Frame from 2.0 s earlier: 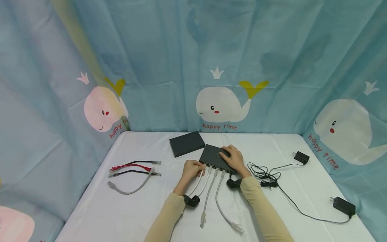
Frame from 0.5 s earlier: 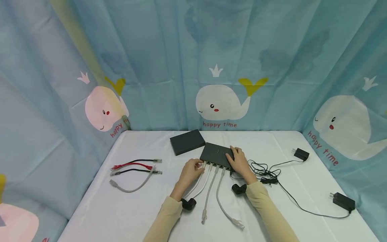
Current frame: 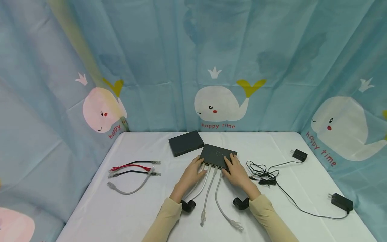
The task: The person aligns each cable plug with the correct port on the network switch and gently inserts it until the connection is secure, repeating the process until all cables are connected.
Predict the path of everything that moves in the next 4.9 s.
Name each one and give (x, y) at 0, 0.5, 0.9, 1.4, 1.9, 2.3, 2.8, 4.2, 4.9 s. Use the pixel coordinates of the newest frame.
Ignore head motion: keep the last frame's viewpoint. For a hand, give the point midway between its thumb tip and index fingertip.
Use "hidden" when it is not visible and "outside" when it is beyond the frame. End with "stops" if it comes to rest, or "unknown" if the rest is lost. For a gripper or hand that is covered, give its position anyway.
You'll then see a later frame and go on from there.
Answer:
black network switch: (218, 157) (218, 156) (220, 154) (224, 150) (227, 146) (228, 144) (229, 140) (230, 136) (230, 137)
left hand: (201, 165) (205, 164) (207, 163) (212, 160) (216, 157) (219, 153) (221, 151) (213, 147) (189, 143)
right hand: (221, 164) (223, 165) (225, 162) (229, 158) (232, 153) (235, 149) (238, 145) (225, 138) (201, 142)

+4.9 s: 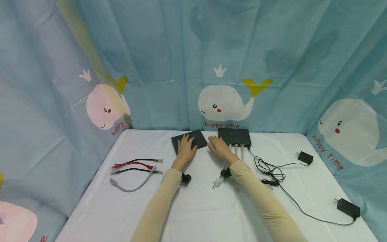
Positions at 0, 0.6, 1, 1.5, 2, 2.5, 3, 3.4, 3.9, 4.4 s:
black network switch: (189, 142) (189, 142) (189, 142) (189, 145) (189, 149) (189, 153) (191, 158) (191, 162) (192, 166) (192, 167)
right hand: (204, 142) (198, 144) (198, 145) (199, 149) (199, 153) (200, 158) (202, 164) (203, 169) (205, 175) (218, 175)

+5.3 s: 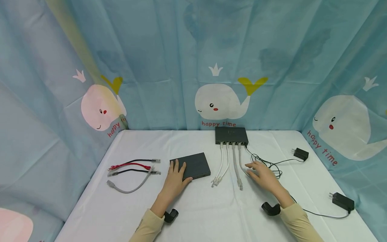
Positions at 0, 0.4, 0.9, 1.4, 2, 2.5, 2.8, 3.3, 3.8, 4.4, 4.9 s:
black power adapter with cord: (343, 202) (343, 202) (343, 202) (343, 202) (343, 202) (342, 204) (340, 206) (325, 206) (318, 207) (315, 207) (314, 207)
right hand: (243, 170) (251, 176) (254, 179) (261, 173) (261, 172) (243, 177) (234, 182) (222, 188) (212, 190) (206, 186) (204, 183)

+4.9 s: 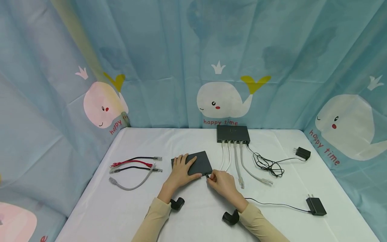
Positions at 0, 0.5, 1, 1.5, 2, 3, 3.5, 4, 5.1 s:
black network switch: (192, 165) (192, 165) (192, 165) (193, 166) (194, 168) (200, 169) (205, 165) (205, 163) (206, 160)
right hand: (206, 182) (204, 181) (203, 180) (205, 180) (213, 167) (208, 172) (211, 171) (212, 168) (214, 167)

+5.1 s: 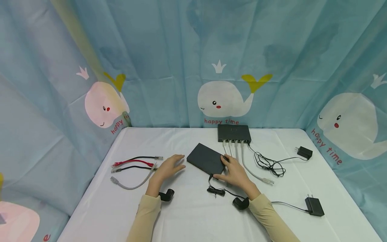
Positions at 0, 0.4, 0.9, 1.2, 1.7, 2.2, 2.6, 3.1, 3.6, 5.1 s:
black network switch: (207, 159) (207, 160) (204, 161) (203, 161) (202, 162) (203, 162) (204, 162) (202, 163) (201, 162) (199, 165)
left hand: (181, 162) (185, 163) (183, 165) (183, 168) (184, 171) (191, 163) (191, 163) (191, 165) (191, 169) (197, 178)
right hand: (215, 167) (216, 169) (214, 168) (213, 167) (212, 166) (211, 172) (209, 178) (209, 175) (209, 171) (209, 158)

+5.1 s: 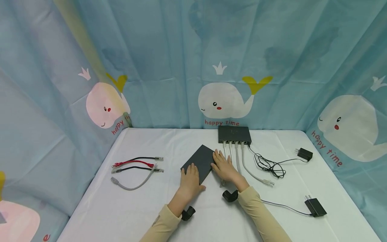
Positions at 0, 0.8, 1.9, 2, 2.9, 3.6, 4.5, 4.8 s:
black power adapter with cord: (315, 207) (315, 207) (315, 208) (315, 208) (315, 207) (313, 206) (301, 199) (299, 198)
left hand: (197, 179) (192, 166) (208, 159) (208, 159) (209, 159) (204, 158) (198, 158) (196, 160)
right hand: (209, 159) (208, 170) (226, 173) (227, 174) (242, 185) (240, 175) (231, 163) (231, 163)

